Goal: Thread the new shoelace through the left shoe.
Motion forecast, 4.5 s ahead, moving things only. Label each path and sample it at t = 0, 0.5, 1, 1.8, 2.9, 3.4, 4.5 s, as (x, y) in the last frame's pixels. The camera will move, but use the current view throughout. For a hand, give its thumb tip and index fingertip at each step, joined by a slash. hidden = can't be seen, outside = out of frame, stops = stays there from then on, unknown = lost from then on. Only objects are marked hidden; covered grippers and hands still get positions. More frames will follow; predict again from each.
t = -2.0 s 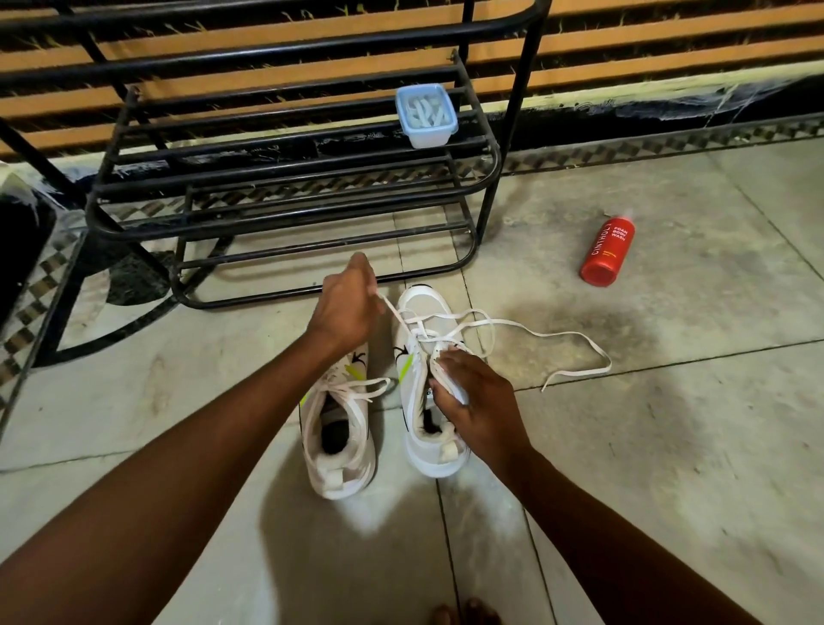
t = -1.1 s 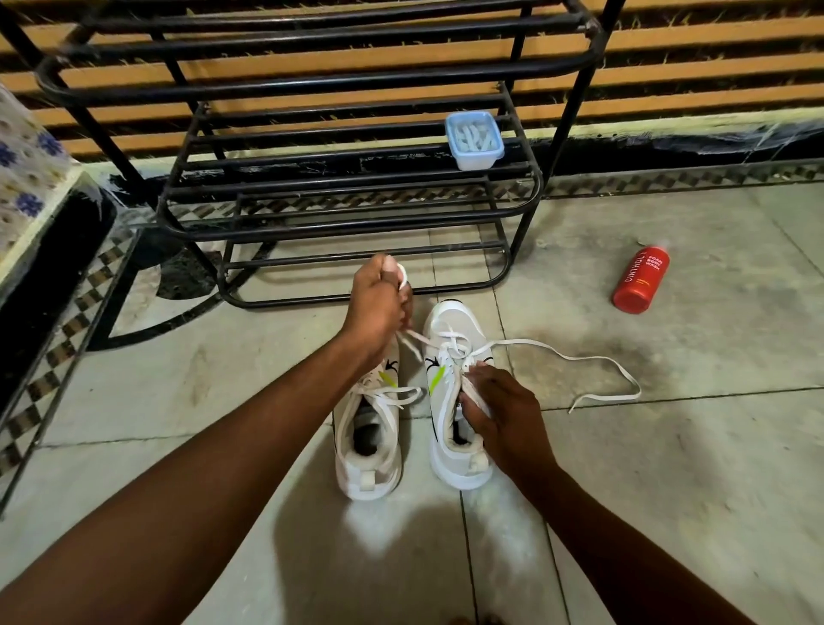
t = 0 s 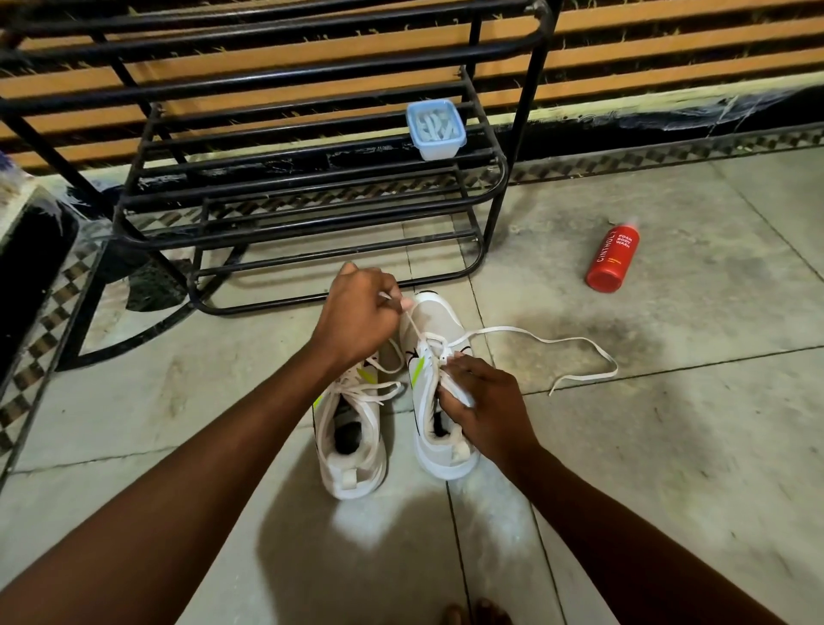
white shoelace: (456, 339) (441, 339) (435, 335) (440, 270) (424, 180) (427, 175) (424, 189)
left hand: (408, 301)/(400, 313) (409, 288)/(390, 313) (398, 281)/(399, 306) outside unknown
right hand: (443, 389)/(448, 368) (472, 353)/(463, 323) (468, 323)/(472, 318) (503, 47)/(474, 78) outside outside outside

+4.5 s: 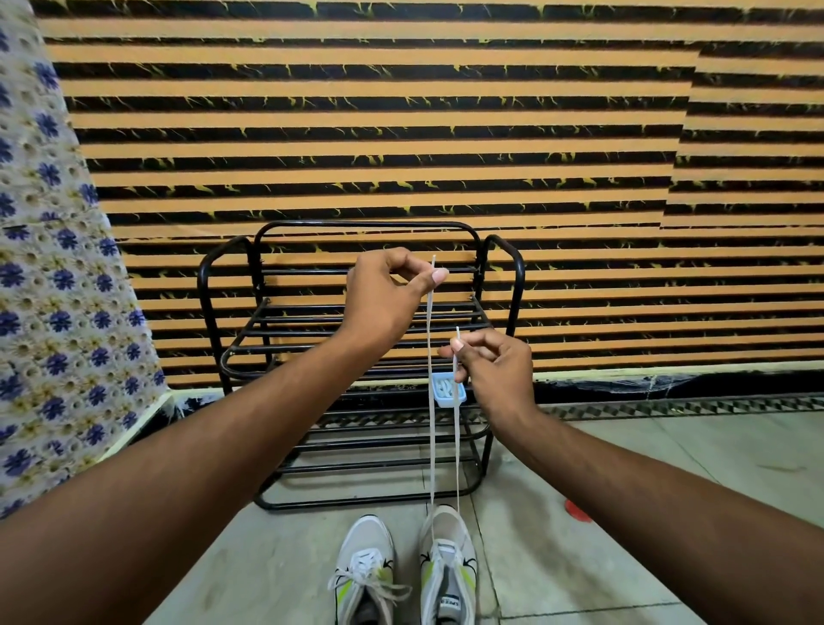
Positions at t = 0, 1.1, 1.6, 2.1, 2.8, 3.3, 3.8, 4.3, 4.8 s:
white shoelace: (443, 445) (444, 544) (439, 548) (447, 560) (457, 556) (443, 544) (446, 480) (445, 454) (451, 444)
left hand: (442, 268)/(435, 276) (425, 469)/(427, 467) (437, 558)/(437, 532) (432, 570)/(434, 547) (434, 569)/(436, 545) (420, 497)/(427, 482) (436, 367)/(436, 366) (440, 325)/(442, 317) (449, 327)/(446, 311)
right hand: (459, 343)/(456, 345) (496, 455)/(491, 455) (445, 537)/(464, 553) (471, 559)/(461, 556) (488, 540)/(479, 532) (482, 488)/(471, 466) (479, 355)/(478, 352) (467, 333)/(471, 320) (471, 336)/(491, 323)

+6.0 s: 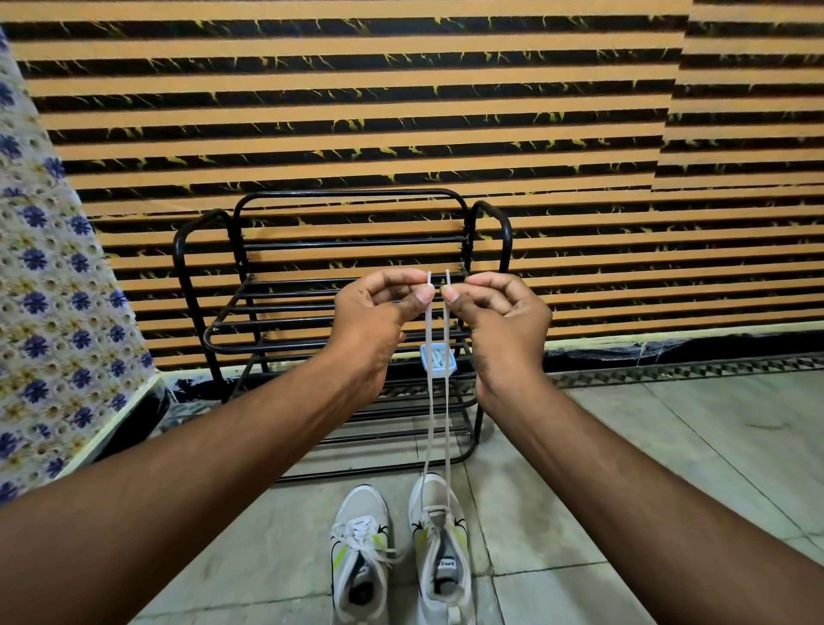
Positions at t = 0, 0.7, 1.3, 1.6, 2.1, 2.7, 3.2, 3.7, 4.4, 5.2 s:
white shoelace: (438, 406) (440, 406) (442, 407) (443, 408) (443, 409) (438, 496) (448, 519) (465, 503) (429, 509) (425, 518)
left hand: (432, 290)/(426, 276) (437, 290)/(429, 277) (439, 291)/(433, 279) (441, 296)/(437, 282) (438, 297)/(432, 282) (420, 429)/(423, 428) (424, 520)/(424, 517) (440, 510)/(464, 475) (428, 534)/(423, 533) (434, 534)/(424, 528)
right hand: (447, 294)/(468, 282) (449, 295)/(470, 284) (451, 297)/(473, 285) (453, 297)/(474, 285) (452, 299)/(474, 288) (509, 364)/(504, 360) (460, 453)/(455, 451) (468, 475)/(465, 471) (442, 519)/(433, 510) (432, 526)/(429, 514)

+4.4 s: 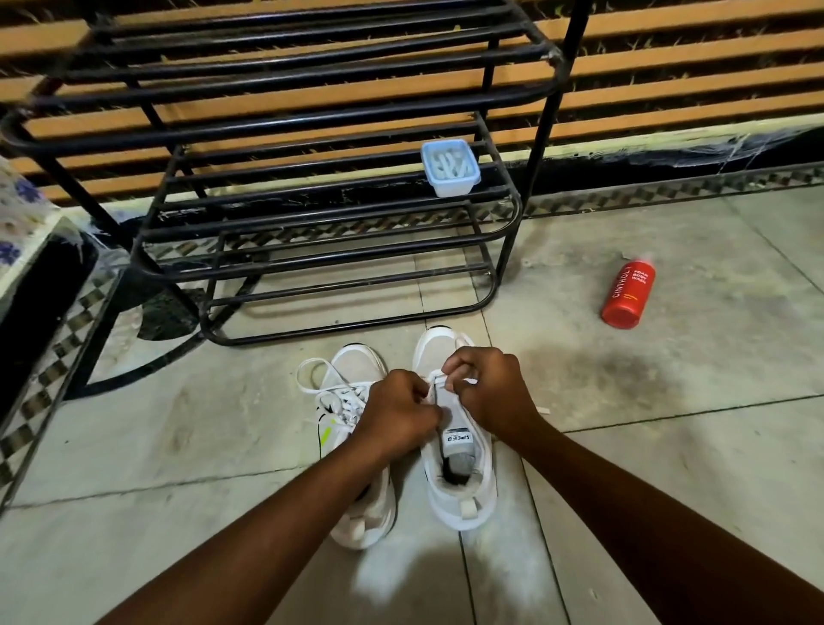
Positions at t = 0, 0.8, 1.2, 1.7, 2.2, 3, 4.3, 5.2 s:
white shoelace: (440, 376) (436, 385) (441, 384) (449, 380) (429, 374) (429, 372) (434, 381) (439, 307)
left hand: (441, 412)/(433, 405) (449, 410)/(435, 395) (445, 408)/(438, 392) (416, 399)/(436, 397) (378, 300)/(380, 301) (385, 278)/(389, 295) (417, 372)/(421, 333) (306, 337)/(309, 340)
right hand: (458, 386)/(446, 377) (445, 392)/(441, 381) (446, 389)/(445, 379) (459, 420)/(467, 406) (455, 436)/(457, 406) (453, 437)/(460, 412) (452, 426)/(460, 381) (482, 303)/(466, 319)

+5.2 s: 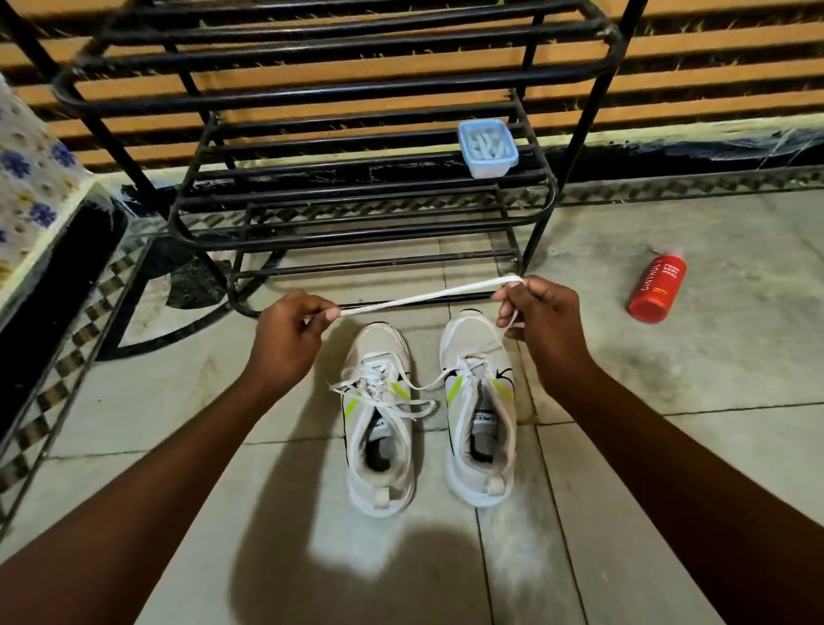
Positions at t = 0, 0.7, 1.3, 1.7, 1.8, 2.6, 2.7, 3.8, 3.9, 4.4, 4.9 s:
white shoelace: (470, 289) (468, 343) (478, 357) (485, 355) (484, 353) (486, 355) (483, 354) (483, 352) (482, 352) (483, 355) (488, 360)
left hand: (335, 311)/(338, 314) (381, 341)/(384, 345) (477, 347)/(465, 348) (479, 367)/(476, 360) (478, 371)/(475, 363) (485, 377)/(479, 374) (484, 378)/(476, 371) (466, 382)/(489, 374) (464, 380)/(486, 373) (473, 373)/(484, 371) (469, 374)/(483, 370)
right hand: (514, 287)/(497, 302) (507, 311)/(524, 305) (484, 413)/(488, 375) (509, 393)/(507, 369) (510, 394)/(509, 371) (510, 394)/(512, 371) (508, 393)/(512, 370) (505, 371)/(504, 368) (518, 363)/(505, 366) (506, 377)/(497, 372) (498, 383)/(496, 375)

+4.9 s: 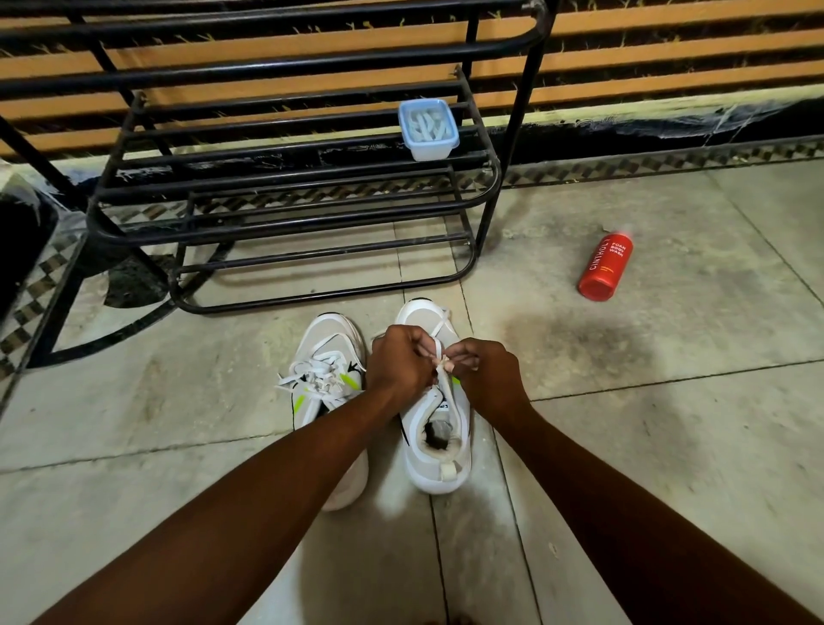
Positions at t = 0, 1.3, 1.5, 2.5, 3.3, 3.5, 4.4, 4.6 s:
white shoelace: (439, 345) (445, 350) (460, 348) (451, 357) (453, 355) (442, 354) (456, 333) (463, 305)
left hand: (421, 361)/(434, 355) (427, 362)/(425, 325) (427, 365)/(428, 327) (447, 371)/(434, 335) (443, 371)/(426, 327) (445, 371)/(425, 326) (475, 308)/(478, 305) (441, 292)/(445, 295)
right hand: (449, 368)/(447, 360) (490, 353)/(483, 337) (520, 330)/(525, 319) (499, 372)/(490, 375) (493, 353)/(484, 344) (479, 358)/(479, 358) (523, 300)/(515, 306) (539, 341)/(533, 343)

